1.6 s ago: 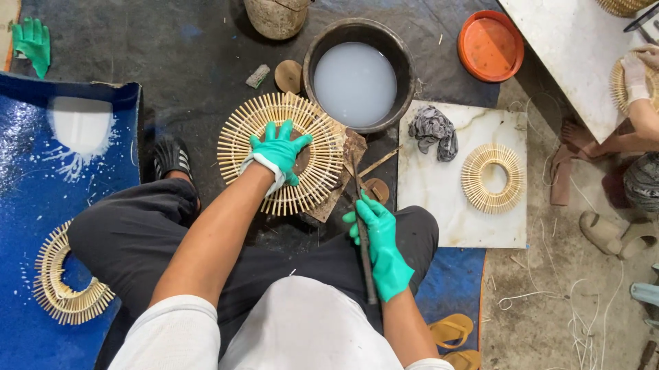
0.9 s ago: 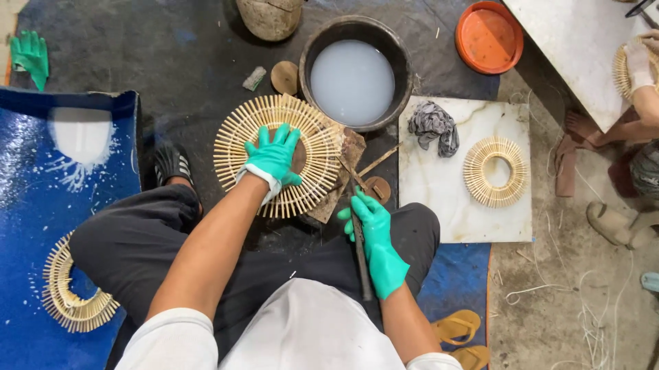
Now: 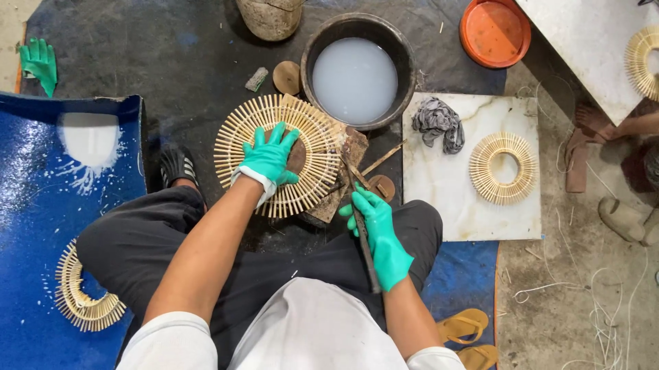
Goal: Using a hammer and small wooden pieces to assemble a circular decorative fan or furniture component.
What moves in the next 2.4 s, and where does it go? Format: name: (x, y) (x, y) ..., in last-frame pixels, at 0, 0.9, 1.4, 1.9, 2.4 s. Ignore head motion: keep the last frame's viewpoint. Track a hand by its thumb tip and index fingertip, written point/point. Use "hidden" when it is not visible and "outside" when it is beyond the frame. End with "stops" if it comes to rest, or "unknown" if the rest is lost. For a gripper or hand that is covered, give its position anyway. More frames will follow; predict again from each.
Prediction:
bamboo spoked ring: (277, 155) (273, 155) (277, 154) (277, 156) (258, 149)
long dark metal bar tool: (362, 226) (340, 199) (322, 205) (376, 129) (339, 113)
left hand: (295, 185)/(296, 132) (239, 166)/(239, 160) (246, 165)/(245, 159) (245, 166)/(245, 160) (246, 160)/(249, 153)
right hand: (354, 196)/(351, 189) (335, 185)/(337, 162) (318, 192)/(315, 172) (325, 154)/(346, 107) (304, 124)/(312, 104)

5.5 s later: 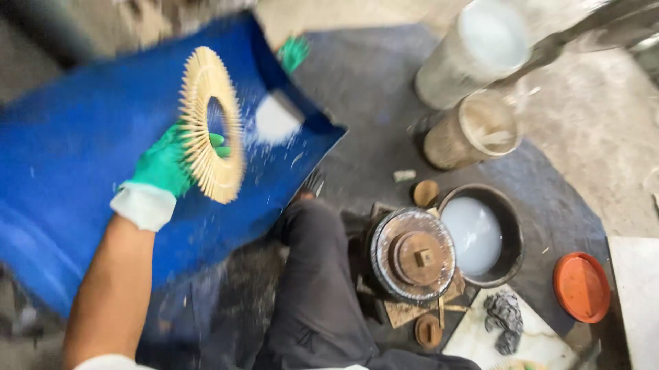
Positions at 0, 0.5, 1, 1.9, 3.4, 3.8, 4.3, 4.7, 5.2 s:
bamboo spoked ring: (211, 125) (449, 227) (499, 254) (569, 286) (534, 253) (537, 250) (538, 251) (535, 241) (531, 244)
long dark metal bar tool: hidden (490, 305) (476, 356) outside outside outside outside outside outside
left hand: (195, 129)/(202, 118) (383, 144)/(394, 155) (438, 241)/(442, 224) (475, 271)/(488, 245) (444, 237)/(451, 216) (445, 236)/(450, 216) (442, 236)/(447, 218) (437, 231)/(441, 212) (437, 230)/(441, 211)

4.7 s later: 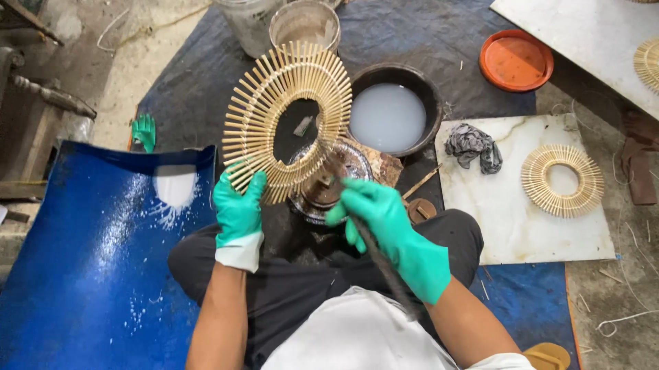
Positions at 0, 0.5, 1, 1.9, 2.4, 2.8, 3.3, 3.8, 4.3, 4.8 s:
bamboo spoked ring: (287, 123) (289, 127) (292, 133) (294, 143) (284, 134) (295, 135) (286, 132) (307, 142) (294, 137) (297, 145)
long dark metal bar tool: (371, 242) (368, 227) (361, 226) (359, 236) (379, 250) (358, 235) (386, 252) (378, 227) (385, 254) (371, 219)
left hand: (262, 176)/(253, 163) (262, 176)/(252, 162) (272, 187)/(260, 168) (271, 189)/(257, 169) (261, 180)/(248, 167) (271, 184)/(259, 165) (264, 183)/(252, 171) (283, 186)/(273, 165) (269, 183)/(258, 170) (274, 194)/(263, 179)
right hand: (348, 202)/(334, 188) (346, 206)/(334, 193) (341, 201)/(327, 199) (337, 208)/(323, 200) (336, 213)/(326, 199) (336, 209)/(322, 202) (339, 213)/(327, 204) (349, 194)/(334, 193) (340, 216)/(329, 206) (352, 190)/(334, 189)

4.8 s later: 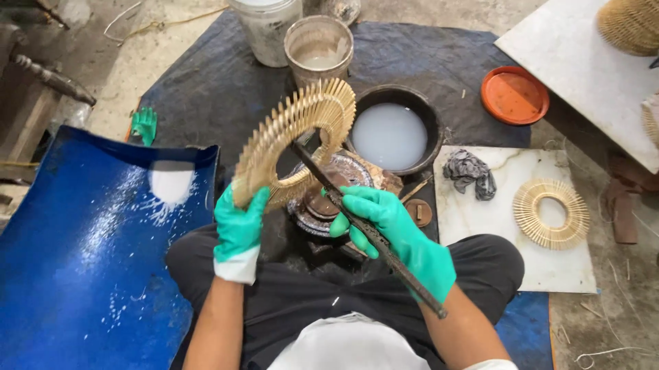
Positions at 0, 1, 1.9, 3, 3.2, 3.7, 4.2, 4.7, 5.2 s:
bamboo spoked ring: (295, 144) (283, 135) (316, 209) (313, 215) stops
long dark metal bar tool: (369, 229) (401, 199) (379, 214) (370, 209) (369, 209) (378, 212) (380, 203) (373, 198) (391, 198)
left hand: (267, 192)/(257, 176) (264, 183)/(257, 173) (288, 233)/(268, 217) (303, 193)/(301, 188) (308, 194)/(305, 195) (288, 200)/(278, 187) (289, 223)/(270, 206) (339, 238)/(327, 197) (316, 228)/(307, 204)
right hand: (353, 198)/(333, 195) (392, 175)/(374, 171) (359, 214)/(363, 215) (354, 218)/(365, 214) (353, 217)/(366, 214) (357, 213)/(364, 210) (362, 210)/(366, 205) (359, 210)/(366, 206) (375, 202)/(380, 208)

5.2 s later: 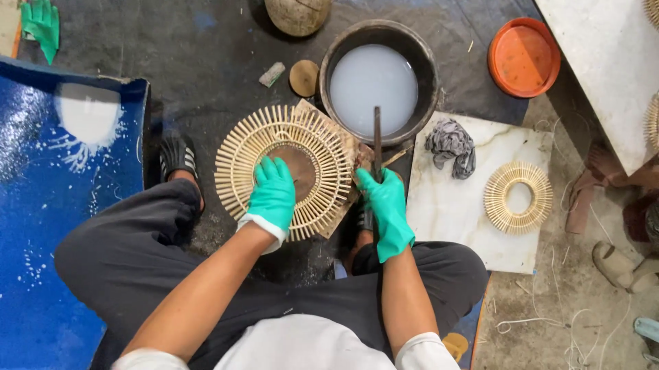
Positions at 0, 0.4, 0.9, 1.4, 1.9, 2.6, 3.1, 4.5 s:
bamboo spoked ring: (284, 173) (282, 171) (282, 160) (286, 156) (289, 162) (291, 163) (290, 161) (287, 154)
long dark metal bar tool: (378, 170) (386, 166) (406, 214) (394, 261) (390, 271) (386, 265) (389, 264) (369, 252)
left hand: (283, 187)/(275, 158) (283, 180)/(281, 156) (295, 190)/(291, 149) (300, 177)/(312, 144) (302, 175)/(320, 152) (305, 173)/(322, 162) (307, 182)/(322, 168) (304, 182)/(304, 143)
right hand: (358, 172)/(362, 178) (372, 170)/(373, 175) (408, 173)/(406, 176) (353, 231)/(348, 211) (348, 232)/(346, 216) (351, 230)/(350, 213) (354, 231)/(352, 216) (367, 224)/(364, 210)

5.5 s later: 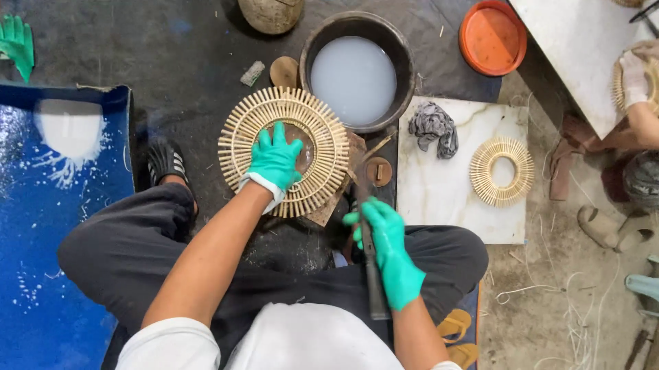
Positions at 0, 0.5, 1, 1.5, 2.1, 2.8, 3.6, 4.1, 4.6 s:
bamboo spoked ring: (283, 151) (285, 158) (284, 160) (284, 161) (284, 155) (284, 159) (281, 163) stops
long dark metal bar tool: (369, 242) (368, 233) (359, 227) (360, 234) (371, 235) (366, 240) (362, 237) (369, 234) (367, 232)
left hand: (298, 176)/(300, 146) (301, 172)/(286, 135) (300, 178)/(291, 139) (298, 172)/(290, 139) (300, 176)/(291, 138) (297, 184)/(299, 149) (294, 190)/(290, 142) (289, 190)/(293, 145) (288, 192)/(296, 150)
right hand: (366, 210)/(360, 203) (368, 204)/(362, 194) (352, 194)/(347, 189) (350, 201)/(346, 197) (368, 205)/(360, 208) (366, 209)/(357, 209) (358, 204)/(351, 202) (365, 202)/(356, 204) (365, 201)/(358, 199)

